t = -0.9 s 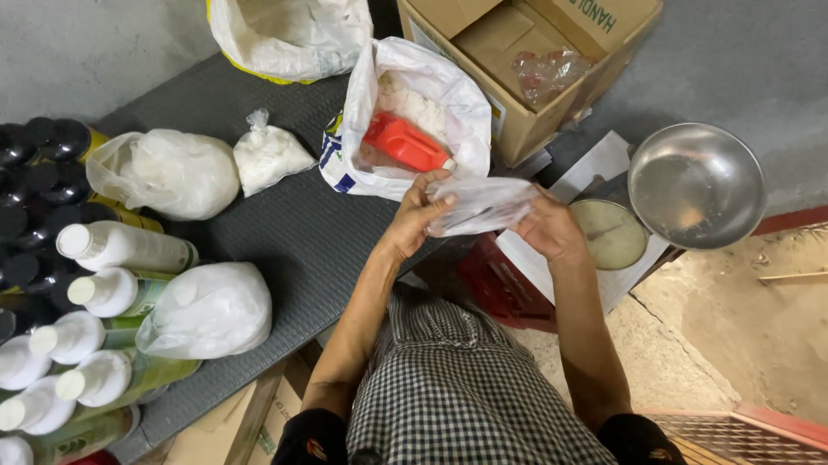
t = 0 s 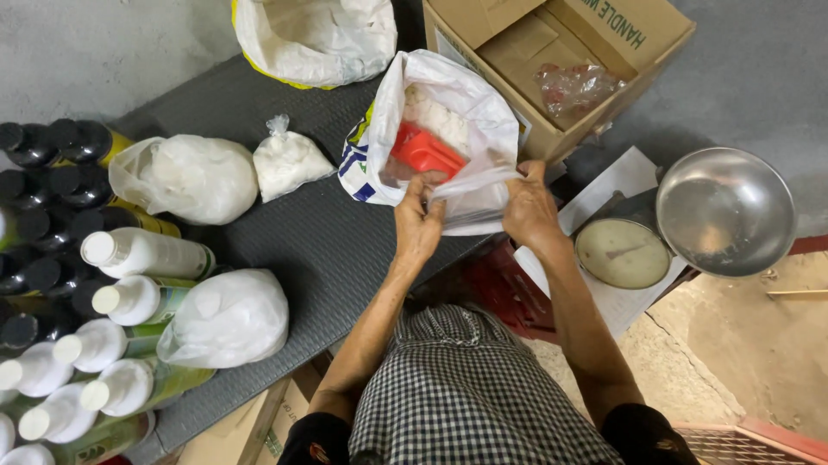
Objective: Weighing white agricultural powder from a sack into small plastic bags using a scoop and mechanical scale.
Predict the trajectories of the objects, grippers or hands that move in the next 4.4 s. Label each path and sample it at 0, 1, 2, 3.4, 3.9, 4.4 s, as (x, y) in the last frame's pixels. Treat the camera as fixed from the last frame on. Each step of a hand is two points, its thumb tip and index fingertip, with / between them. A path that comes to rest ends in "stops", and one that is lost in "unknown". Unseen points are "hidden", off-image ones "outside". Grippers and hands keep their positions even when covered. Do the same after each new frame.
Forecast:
small clear plastic bag: (474, 196) (361, 191) (390, 173) (376, 173) hidden hidden
red plastic scoop: (428, 151) (405, 154) (451, 139) (414, 156) (398, 169) (384, 167)
left hand: (439, 201)/(440, 178) (366, 179)/(336, 162) (376, 166)/(361, 150) (364, 164)/(347, 149) (369, 165)/(352, 151) (368, 167)/(355, 152)
right hand: (513, 201)/(499, 168) (423, 176)/(426, 140) (470, 156)/(468, 143) (428, 162)/(411, 158) (417, 179)/(409, 163) (397, 165)/(386, 153)

